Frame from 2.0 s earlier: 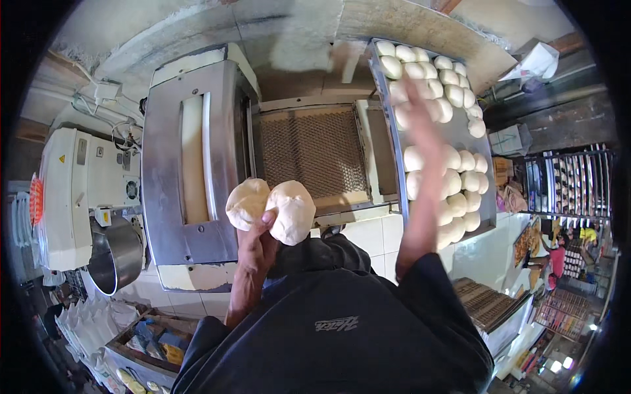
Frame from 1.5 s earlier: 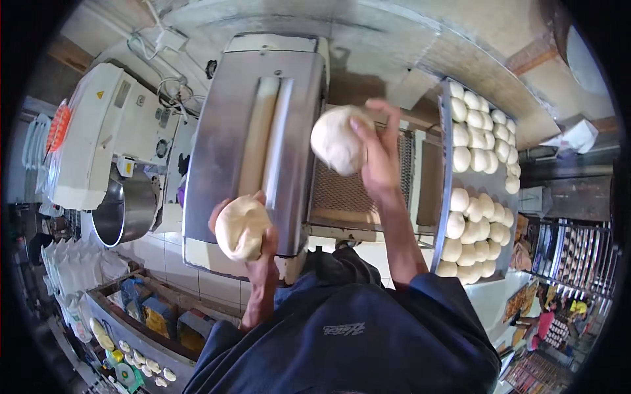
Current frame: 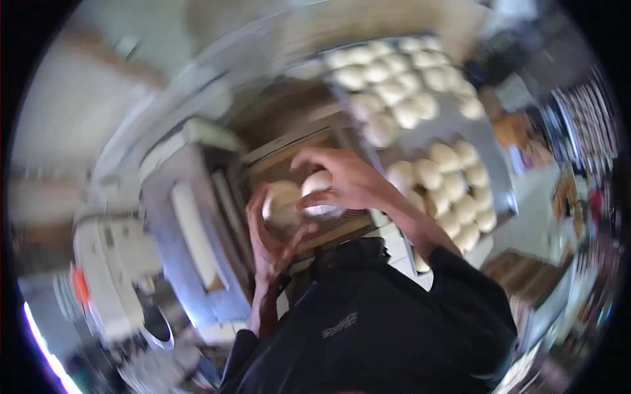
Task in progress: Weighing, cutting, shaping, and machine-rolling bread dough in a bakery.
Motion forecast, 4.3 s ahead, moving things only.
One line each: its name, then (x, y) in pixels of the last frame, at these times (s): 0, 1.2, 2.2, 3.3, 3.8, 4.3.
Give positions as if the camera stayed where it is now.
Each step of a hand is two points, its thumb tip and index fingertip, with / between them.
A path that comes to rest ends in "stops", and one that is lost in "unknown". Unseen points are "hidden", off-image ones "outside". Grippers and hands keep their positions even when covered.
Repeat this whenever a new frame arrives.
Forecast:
round dough ball: hidden (486, 201) (183, 313) hidden hidden hidden
round dough ball: hidden (493, 220) (249, 193) hidden hidden hidden
round dough ball: hidden hidden hidden (470, 156) (262, 260) (198, 265)
round dough ball: hidden hidden hidden (479, 175) (286, 232) (173, 211)
left hand: (304, 223)/(271, 197) (271, 194)/(256, 185) (179, 323)/(161, 309) (223, 244)/(209, 242) (275, 268)/(241, 251) (171, 379)/(158, 367)
right hand: (308, 194)/(312, 170) (489, 199)/(495, 200) (245, 178)/(244, 158) (476, 153)/(482, 160) (260, 237)/(273, 213) (216, 216)/(218, 201)

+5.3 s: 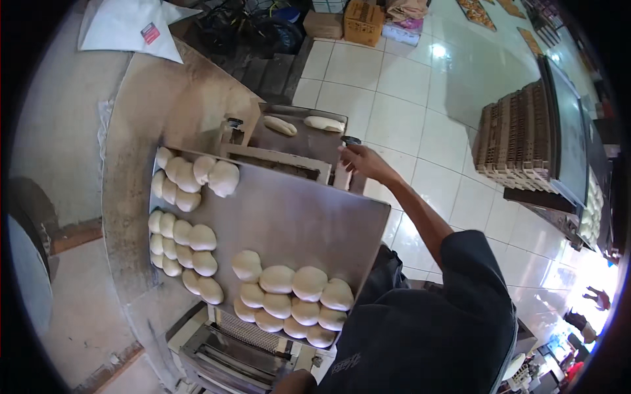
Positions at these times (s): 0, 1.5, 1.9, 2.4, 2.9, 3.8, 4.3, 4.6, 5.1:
pair of rolled dough logs: hidden (311, 140) (321, 150) (344, 230) stops
pair of rolled dough logs: hidden hidden (265, 132) (265, 132) (274, 139) (270, 204) (294, 214) stops
pair of rolled dough logs: hidden hidden hidden hidden hidden hidden (314, 149) (318, 148) (306, 130)
left hand: outside outside/(186, 388) outside outside (166, 360)/(142, 347) outside (194, 392)/outside (182, 361)/(158, 373) outside
right hand: (342, 153)/(345, 159) (322, 145)/(320, 132) (299, 143)/(314, 124) (303, 138)/(309, 141) (287, 124)/(305, 125) (266, 180)/(269, 163) (307, 140)/(315, 126) (308, 150)/(317, 132) (295, 138)/(291, 121)

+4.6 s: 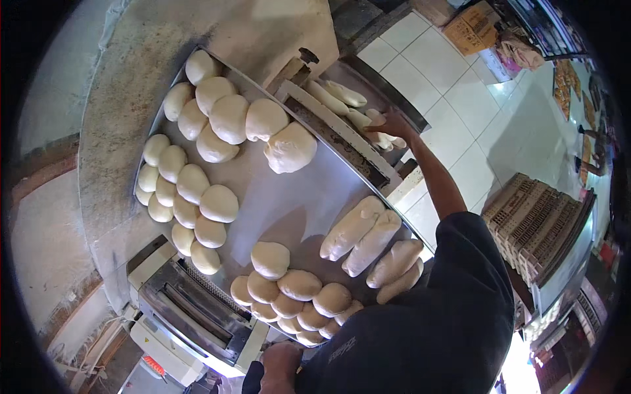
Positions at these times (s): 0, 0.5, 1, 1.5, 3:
pair of rolled dough logs: (380, 130) (395, 119) (323, 209) stops
pair of rolled dough logs: (336, 96) (336, 96) (339, 95) (340, 94) (247, 372)
left hand: outside outside outside outside (245, 393)/(225, 387)
right hand: (370, 127)/(386, 112) (380, 123)/(384, 99) (303, 139)/(296, 117) (334, 95)/(356, 92) (295, 379)/(287, 355)

